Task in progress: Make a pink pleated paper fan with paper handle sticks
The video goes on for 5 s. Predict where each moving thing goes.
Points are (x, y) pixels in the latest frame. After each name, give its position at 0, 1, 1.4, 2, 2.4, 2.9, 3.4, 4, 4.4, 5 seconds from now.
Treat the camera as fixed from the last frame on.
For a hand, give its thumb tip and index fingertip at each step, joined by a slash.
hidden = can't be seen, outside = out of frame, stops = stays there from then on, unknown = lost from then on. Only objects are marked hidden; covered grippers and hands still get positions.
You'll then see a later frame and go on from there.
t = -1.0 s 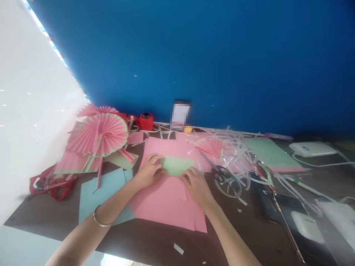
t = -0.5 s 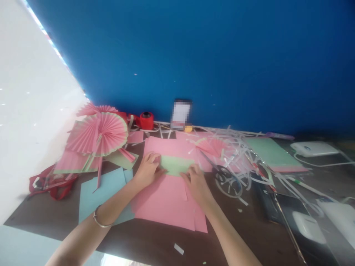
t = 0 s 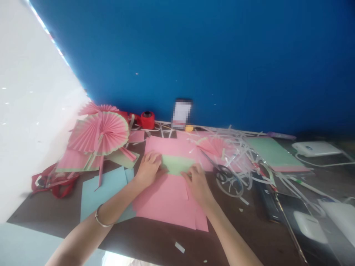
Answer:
folded light green paper: (178, 165) (179, 166) (177, 164) (178, 170) (179, 173) (182, 167) (181, 164) (182, 162) stops
left hand: (165, 168)/(161, 166) (165, 180)/(176, 177) (168, 175)/(174, 175) (170, 177)/(173, 178) (171, 177)/(168, 179) (164, 170)/(163, 171) (167, 169)/(167, 167) (169, 168)/(169, 164) (171, 170)/(170, 163) (171, 171)/(170, 167)
right hand: (183, 171)/(187, 177) (184, 186)/(191, 175) (194, 178)/(194, 171) (183, 179)/(177, 181) (188, 180)/(180, 182) (200, 175)/(193, 175) (194, 179)/(186, 176) (191, 170)/(190, 174) (189, 170)/(190, 177) (188, 173)/(186, 173)

